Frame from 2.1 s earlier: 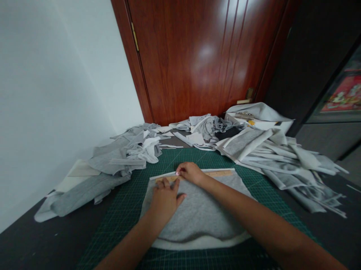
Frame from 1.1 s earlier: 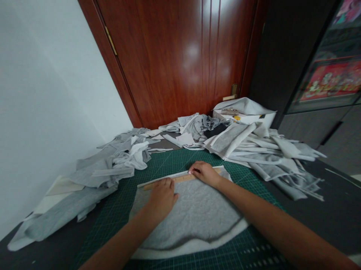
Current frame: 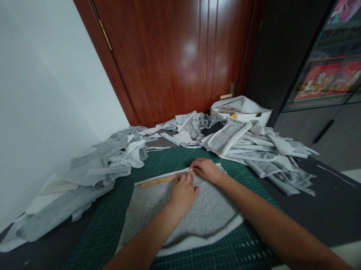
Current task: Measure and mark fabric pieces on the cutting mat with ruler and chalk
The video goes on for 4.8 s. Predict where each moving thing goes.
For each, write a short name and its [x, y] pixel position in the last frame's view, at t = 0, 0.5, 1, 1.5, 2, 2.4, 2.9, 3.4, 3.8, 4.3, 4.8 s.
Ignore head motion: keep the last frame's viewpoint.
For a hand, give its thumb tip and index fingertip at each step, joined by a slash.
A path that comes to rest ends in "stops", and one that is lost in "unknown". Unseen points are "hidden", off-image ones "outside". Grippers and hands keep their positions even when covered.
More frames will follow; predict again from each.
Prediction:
pink tailor's chalk: [191, 170] [191, 169] [192, 171] [189, 172] [187, 172] [194, 170] [211, 166] [225, 161] [205, 162] [190, 170] [188, 170]
right hand: [194, 169]/[191, 170] [193, 169]/[190, 171] [194, 170]/[192, 171] [190, 170]/[188, 172] [189, 171]/[187, 172] [196, 169]/[193, 171] [212, 166]/[210, 169] [226, 161]/[225, 164] [207, 161]/[205, 162] [191, 170]/[189, 171] [189, 170]/[188, 171]

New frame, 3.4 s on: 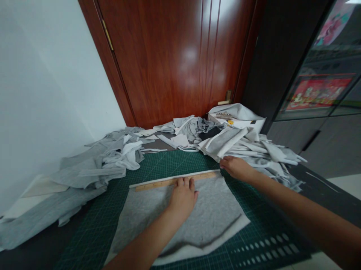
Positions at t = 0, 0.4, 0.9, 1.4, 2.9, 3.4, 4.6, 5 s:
wooden ruler: [175, 181] [175, 180] [174, 181] [175, 181] [177, 195] [181, 211] [185, 222] [184, 222]
pink tailor's chalk: [221, 166] [203, 166] [187, 174] [185, 174] hidden hidden hidden hidden
grey fabric piece with white edges: [182, 211] [182, 211] [182, 211] [181, 209] [177, 186] [178, 191] [178, 202] [178, 202]
left hand: [197, 192]/[193, 180] [197, 191]/[192, 179] [197, 191]/[193, 180] [197, 191]/[193, 179] [201, 207]/[198, 190] [204, 227]/[203, 206] [208, 240]/[205, 216] [210, 240]/[206, 216]
right hand: [223, 165]/[221, 168] [205, 165]/[202, 166] [188, 173]/[186, 175] [186, 174]/[185, 175] [186, 163]/[184, 163] [186, 163]/[185, 163] [189, 153]/[188, 155] [196, 159]/[196, 159]

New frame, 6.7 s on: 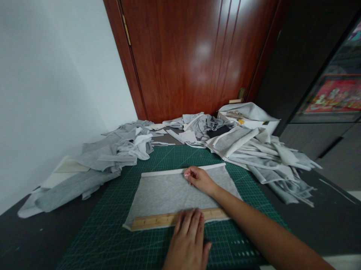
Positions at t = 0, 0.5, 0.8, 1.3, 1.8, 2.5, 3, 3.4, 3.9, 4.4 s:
wooden ruler: [182, 218] [182, 217] [182, 218] [182, 218] [182, 219] [189, 221] [190, 220] [190, 219] [187, 219] [190, 217]
pink tailor's chalk: [186, 175] [187, 175] [186, 175] [187, 175] [186, 177] [145, 211] [138, 214] [138, 215] [164, 211] [203, 207]
left hand: [212, 245]/[206, 217] [214, 244]/[209, 215] [212, 239]/[212, 214] [212, 241]/[212, 217] [198, 243]/[198, 218] [200, 252]/[191, 224] [200, 251]/[190, 228] [198, 248]/[189, 229] [199, 249]/[190, 223] [192, 244]/[190, 219]
right hand: [186, 176]/[186, 177] [185, 177]/[185, 177] [185, 177]/[185, 178] [185, 177]/[185, 178] [186, 179]/[185, 180] [145, 212]/[144, 213] [137, 216]/[137, 213] [137, 216]/[137, 213] [165, 213]/[163, 213] [204, 208]/[202, 211]

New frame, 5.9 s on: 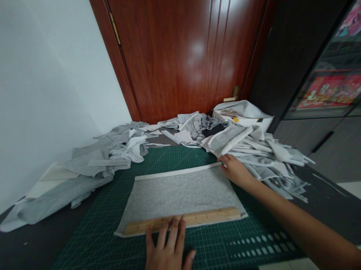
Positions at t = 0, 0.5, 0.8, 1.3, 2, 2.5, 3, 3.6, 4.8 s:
wooden ruler: [183, 221] [181, 221] [185, 220] [185, 220] [181, 220] [170, 219] [167, 223] [169, 220] [163, 190]
left hand: [185, 248]/[186, 222] [188, 246]/[186, 222] [180, 223]/[187, 223] [180, 223]/[187, 225] [175, 225]/[184, 223] [160, 225]/[173, 222] [153, 229]/[172, 227] [159, 223]/[170, 224] unknown
right hand: [222, 165]/[217, 162] [193, 188]/[189, 190] [195, 188]/[188, 189] [198, 184]/[188, 183] [199, 179]/[192, 178] [199, 178]/[192, 178] [199, 179]/[192, 180] [197, 182]/[191, 183] [189, 194]/[184, 191]

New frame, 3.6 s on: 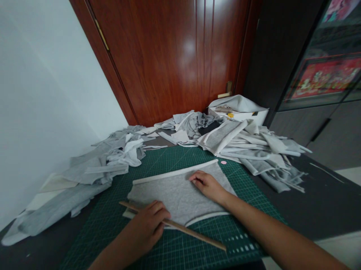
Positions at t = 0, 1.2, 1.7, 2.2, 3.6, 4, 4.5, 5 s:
wooden ruler: [168, 222] [161, 193] [160, 191] [160, 190] [190, 165] [187, 160] [187, 159] [174, 185]
right hand: [194, 181]/[188, 183] [187, 194]/[182, 191] [185, 192]/[183, 190] [188, 188]/[183, 188] [196, 173]/[191, 168] [186, 188]/[184, 177] [181, 217]/[173, 207] [182, 214]/[176, 215]

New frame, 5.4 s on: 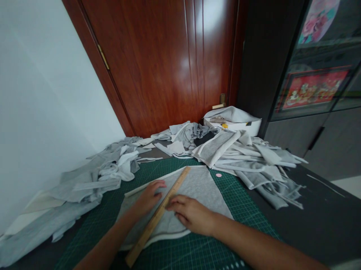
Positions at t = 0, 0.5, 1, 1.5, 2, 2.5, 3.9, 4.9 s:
wooden ruler: [165, 203] [170, 207] [191, 208] [192, 206] [183, 208] [185, 207] [196, 206] [197, 205]
grey fabric piece with white edges: [175, 196] [175, 196] [175, 196] [175, 196] [163, 201] [163, 198] stops
left hand: [159, 194]/[166, 188] [157, 200]/[165, 190] [153, 198]/[160, 188] [184, 186]/[190, 180] [182, 186]/[188, 177] [181, 184]/[185, 180] [193, 185]/[201, 177] [193, 179]/[199, 173]
right hand: [178, 215]/[166, 212] [171, 211]/[167, 211] [197, 220]/[186, 218] [203, 214]/[189, 216] [192, 210]/[187, 210] [199, 179]/[196, 175] [201, 178]/[199, 170] [201, 178]/[200, 170]

